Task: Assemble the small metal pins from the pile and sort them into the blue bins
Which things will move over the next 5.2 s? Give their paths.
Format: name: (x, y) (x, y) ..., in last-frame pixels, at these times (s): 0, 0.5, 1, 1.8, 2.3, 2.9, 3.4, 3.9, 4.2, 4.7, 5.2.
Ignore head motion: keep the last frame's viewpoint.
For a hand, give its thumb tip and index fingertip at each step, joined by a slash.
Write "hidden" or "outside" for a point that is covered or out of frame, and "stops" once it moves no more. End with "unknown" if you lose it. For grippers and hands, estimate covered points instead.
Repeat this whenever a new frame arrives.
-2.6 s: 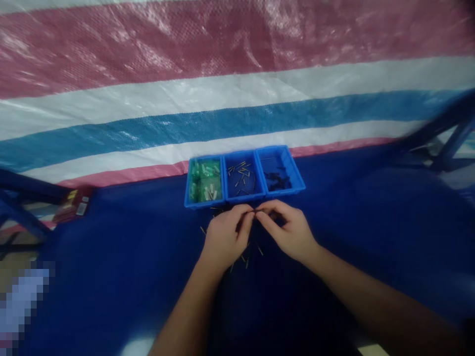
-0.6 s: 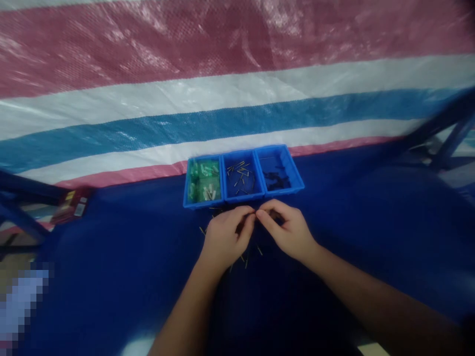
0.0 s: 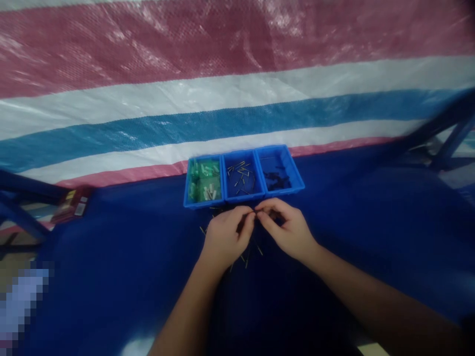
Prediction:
right hand: (259, 214)/(256, 211) (260, 216)/(256, 211) (260, 215)/(256, 212) (260, 215)/(256, 212) (260, 215)/(257, 213) (259, 215)/(257, 213) (258, 215)/(257, 214) (259, 214)/(257, 214) (259, 212)/(258, 220) (258, 213)/(256, 213) (258, 213)/(258, 208)

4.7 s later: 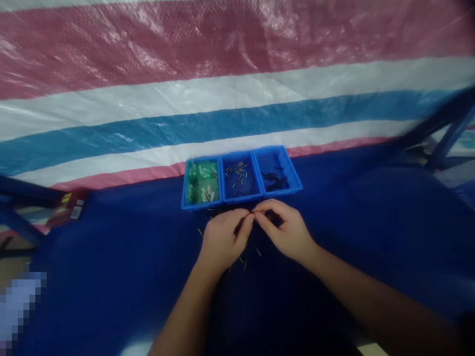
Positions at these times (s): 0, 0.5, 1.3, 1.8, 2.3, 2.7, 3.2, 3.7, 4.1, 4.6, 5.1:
small dark metal pin: (252, 213) (253, 213) (253, 210) (252, 211) (258, 207) (265, 196) (266, 193) (250, 224) (250, 223) (254, 211) (251, 213)
left hand: (250, 220)/(250, 218) (253, 222)/(255, 215) (250, 218)/(250, 210) (249, 217)/(248, 212) (244, 215)/(246, 221) (245, 215)/(247, 221) (246, 216)/(247, 222) (241, 214)/(244, 218) (242, 214)/(245, 218) (244, 216)/(249, 208) (244, 215)/(246, 218)
right hand: (256, 214)/(254, 214) (256, 213)/(256, 209) (255, 211)/(256, 209) (255, 212)/(255, 210) (260, 205)/(261, 204) (270, 196)/(270, 193) (272, 194)/(271, 191) (257, 227)/(245, 223) (255, 226)/(247, 224) (256, 214)/(260, 211) (254, 214)/(252, 211)

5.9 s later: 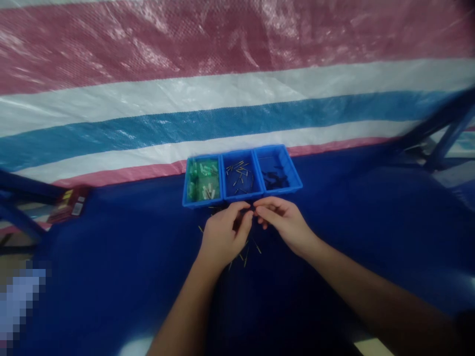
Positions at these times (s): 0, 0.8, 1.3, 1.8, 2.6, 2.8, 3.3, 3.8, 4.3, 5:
right hand: (255, 210)/(253, 205) (255, 210)/(254, 207) (255, 210)/(254, 206) (254, 211)/(253, 208) (252, 214)/(251, 211) (254, 212)/(251, 209) (256, 208)/(254, 203) (254, 211)/(252, 204) (256, 210)/(257, 206) (255, 209)/(259, 214)

